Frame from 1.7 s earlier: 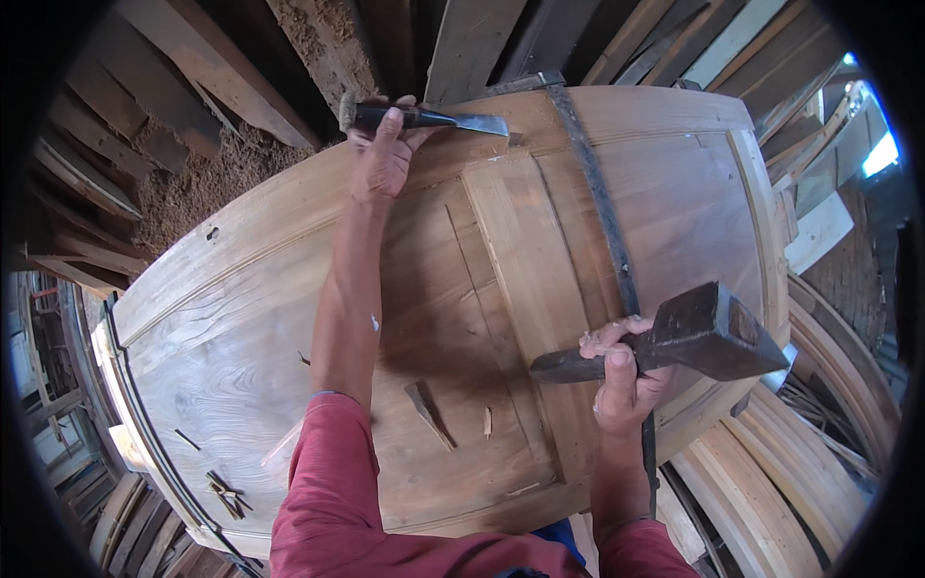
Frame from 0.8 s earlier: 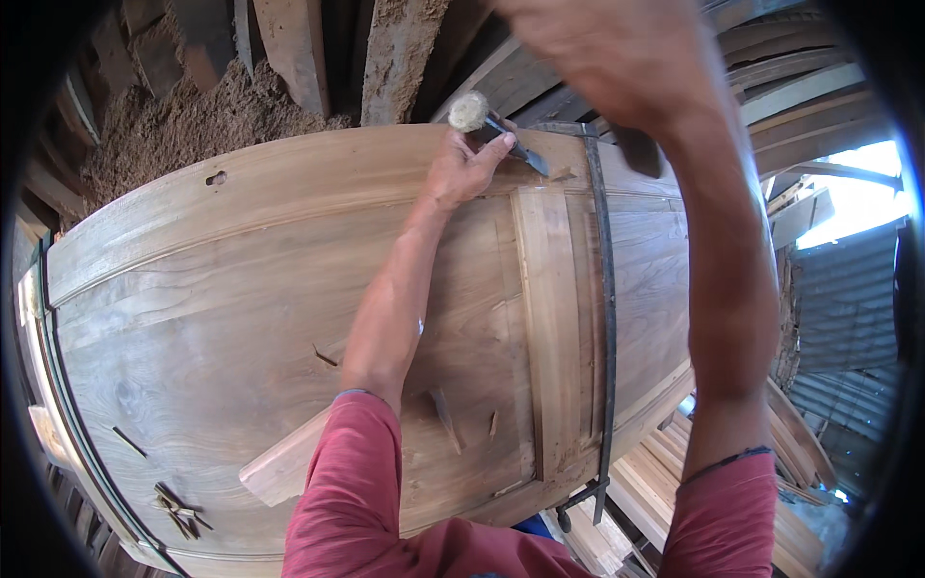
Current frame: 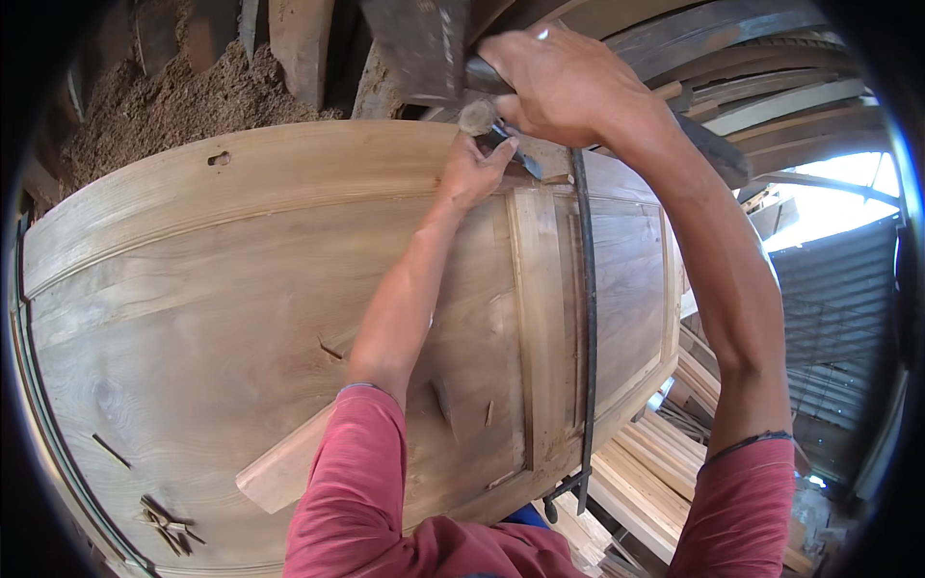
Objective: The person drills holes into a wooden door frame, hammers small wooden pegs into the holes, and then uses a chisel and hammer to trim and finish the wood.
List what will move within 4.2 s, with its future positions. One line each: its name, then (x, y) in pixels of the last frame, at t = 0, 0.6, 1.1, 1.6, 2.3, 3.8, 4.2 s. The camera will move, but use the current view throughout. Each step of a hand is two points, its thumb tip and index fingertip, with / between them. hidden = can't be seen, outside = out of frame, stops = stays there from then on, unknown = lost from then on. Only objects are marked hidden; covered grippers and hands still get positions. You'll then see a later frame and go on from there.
chisel with dark handle: (503, 140) (494, 134) (512, 146) (517, 150) (534, 168) (294, 356) (319, 368)
hatchet-style hammer: (470, 69) (504, 59) (510, 87) (521, 93) (543, 132) (543, 376) (602, 432)
long tapered wooden peg: (442, 407) (442, 407) (442, 407) (442, 407) (442, 407) (442, 407) (433, 388)
left hand: (517, 138)/(511, 129) (504, 133)/(501, 129) (524, 146)/(519, 139) (530, 150)/(526, 146) (536, 165)/(532, 153) (312, 369)/(339, 338) (433, 383)/(398, 360)
right hand: (528, 98)/(518, 70) (544, 95)/(538, 67) (561, 120)/(552, 101) (567, 132)/(563, 103) (584, 156)/(578, 135) (524, 387)/(527, 388) (585, 444)/(582, 445)

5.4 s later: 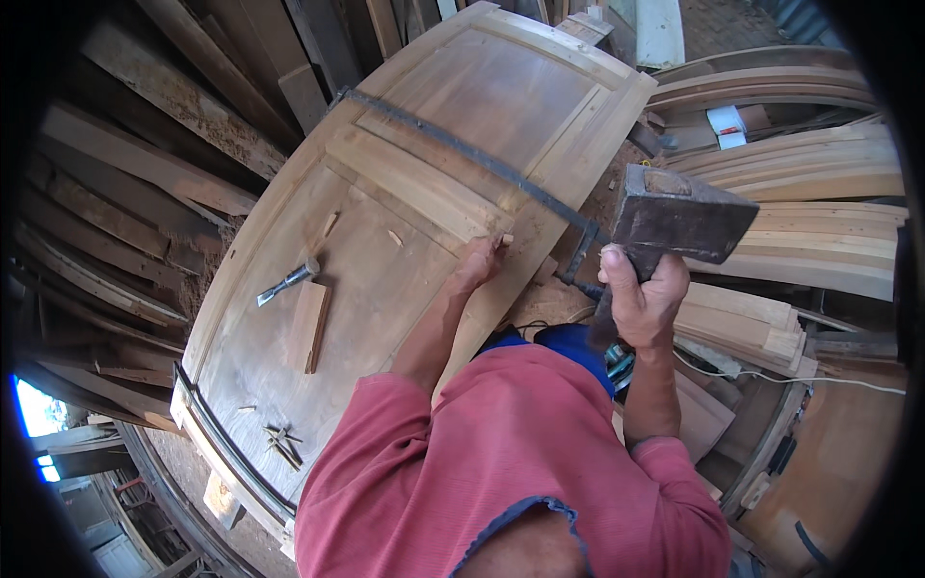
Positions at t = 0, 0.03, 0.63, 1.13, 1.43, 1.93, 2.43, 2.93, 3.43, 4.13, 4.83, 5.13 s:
chisel with dark handle: (288, 283) (288, 283) (288, 283) (288, 283) (288, 283) (288, 283) (288, 283) (288, 283) (288, 283) (338, 187) (557, 212) (576, 216)
hatchet-style hammer: (662, 238) (659, 243) (598, 211) (554, 195) (535, 243) (668, 220) (576, 198) (541, 242) (576, 256) (617, 237) (759, 340) (786, 352)
left hand: (501, 251)/(502, 243) (500, 251)/(501, 243) (499, 254)/(499, 247) (495, 252)/(500, 247) (500, 255)/(505, 249) (497, 255)/(500, 248) (495, 255)/(499, 249) (500, 255)/(502, 247) (384, 251)/(382, 230) (361, 202)/(349, 185) (559, 225)/(555, 222) (577, 230)/(567, 229)
right hand: (602, 249)/(611, 244) (595, 246)/(605, 240) (553, 231)/(565, 206) (538, 224)/(547, 211) (535, 262)/(545, 255) (572, 209)/(576, 198) (531, 224)/(544, 208) (523, 265)/(536, 248) (557, 286)/(565, 286) (586, 263)/(589, 269) (721, 331)/(725, 327) (757, 335)/(761, 329)

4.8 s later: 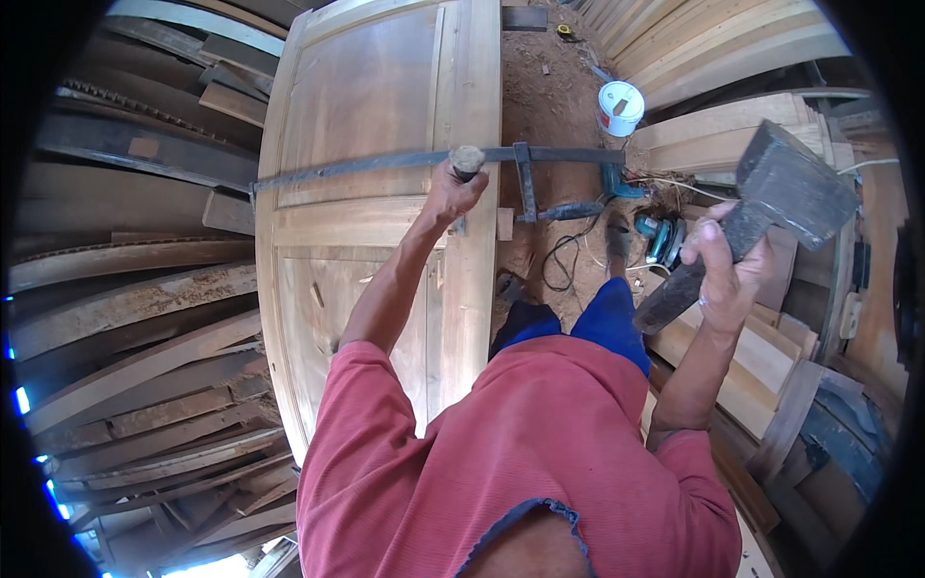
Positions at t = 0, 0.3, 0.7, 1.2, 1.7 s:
chisel with dark handle: (464, 176) (480, 170) (485, 196) (510, 228) (493, 175)
hatchet-style hammer: (766, 210) (810, 216) (546, 166) (689, 210) (621, 226)
left hand: (488, 173)/(484, 171) (506, 168)/(497, 174) (511, 199)/(508, 190) (545, 241)/(548, 221) (511, 182)/(504, 166)
right hand: (706, 221)/(712, 210) (760, 205)/(763, 193) (562, 214)/(578, 199) (657, 211)/(653, 215) (596, 247)/(603, 233)

